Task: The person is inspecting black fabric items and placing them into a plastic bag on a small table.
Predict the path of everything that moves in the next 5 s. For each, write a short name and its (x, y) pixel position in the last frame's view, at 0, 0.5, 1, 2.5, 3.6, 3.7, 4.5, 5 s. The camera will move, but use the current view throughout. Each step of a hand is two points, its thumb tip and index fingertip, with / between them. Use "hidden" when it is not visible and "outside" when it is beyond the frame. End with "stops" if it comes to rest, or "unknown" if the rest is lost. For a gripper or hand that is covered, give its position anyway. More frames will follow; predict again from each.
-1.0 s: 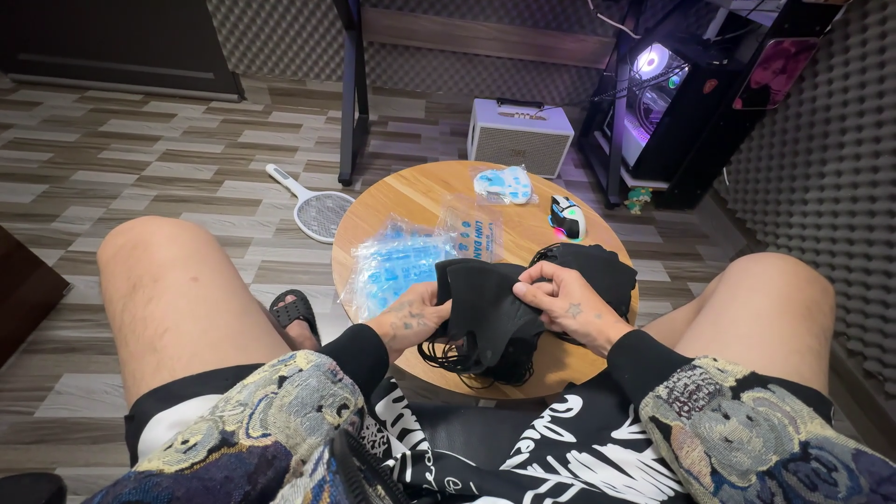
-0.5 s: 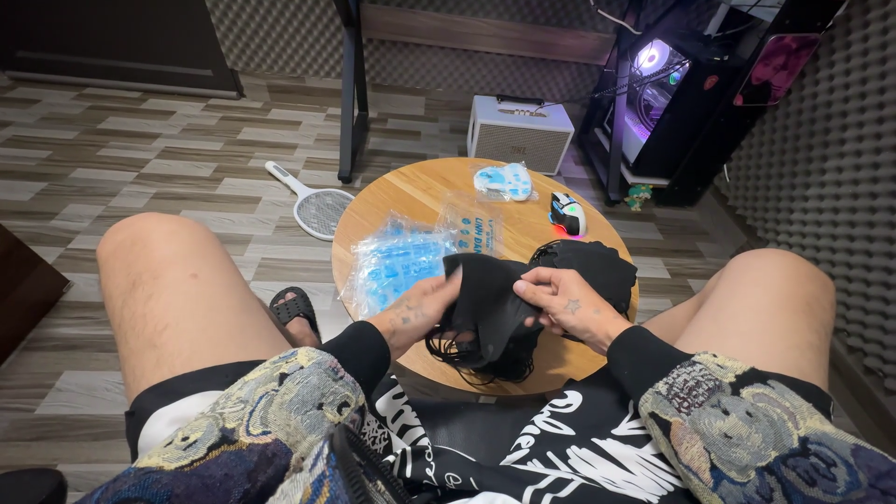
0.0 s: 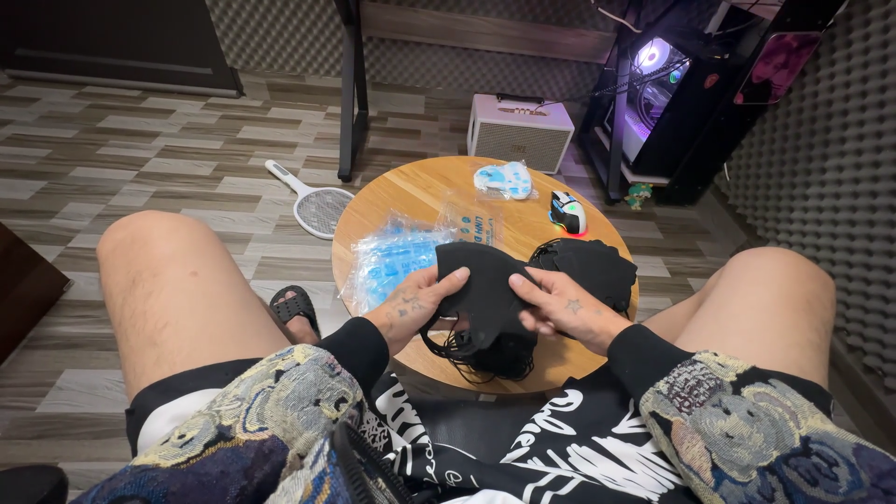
stack of black face masks: (482, 287) (485, 291) (485, 290) (445, 258) (431, 259) (431, 262) (474, 292) (481, 296)
black face mask: hidden hidden hidden (505, 295) (520, 248) (500, 259) (490, 295) hidden
left hand: (471, 265)/(476, 278) (450, 236)/(461, 228) (448, 235)/(463, 230) (443, 255)/(443, 272) (424, 257)/(420, 266) (437, 260)/(432, 268) (479, 273)/(477, 294) (476, 275)/(478, 295)
right hand: (511, 274)/(507, 293) (516, 278)/(521, 303) (509, 273)/(508, 299) (528, 305)/(550, 284) (559, 249)/(548, 251) (541, 256)/(532, 258) (516, 287)/(513, 290) (515, 279)/(511, 297)

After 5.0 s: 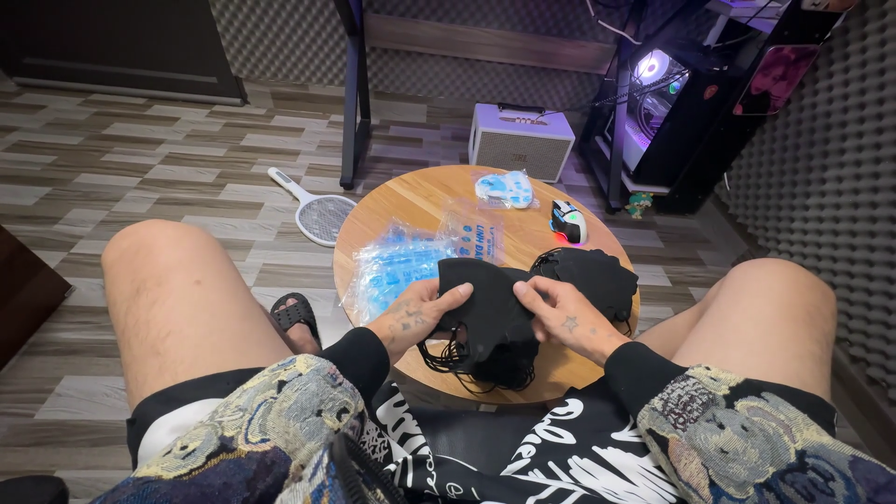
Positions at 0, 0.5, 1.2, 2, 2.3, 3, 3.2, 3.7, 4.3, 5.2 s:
stack of black face masks: (483, 302) (485, 296) (482, 294) (429, 263) (432, 264) (425, 265) (425, 266) (457, 286) (482, 300) (486, 292)
black face mask: hidden hidden hidden (505, 299) (505, 299) (527, 289) (527, 279) (485, 296) hidden hidden
left hand: (479, 282)/(480, 302) (450, 246)/(460, 238) (456, 240)/(469, 246) (424, 250)/(418, 263) (431, 250)/(428, 264) (423, 253)/(416, 262) (421, 254)/(414, 264) (477, 277)/(471, 295) (461, 248)/(481, 292) (460, 250)/(455, 251)
right hand: (517, 286)/(512, 304) (520, 281)/(514, 303) (517, 280)/(510, 301) (537, 306)/(550, 293) (529, 317)/(551, 297) (558, 291)/(558, 285) (557, 270)/(553, 265) (520, 285)/(516, 274) (514, 289)/(509, 299) (509, 279)/(506, 290)

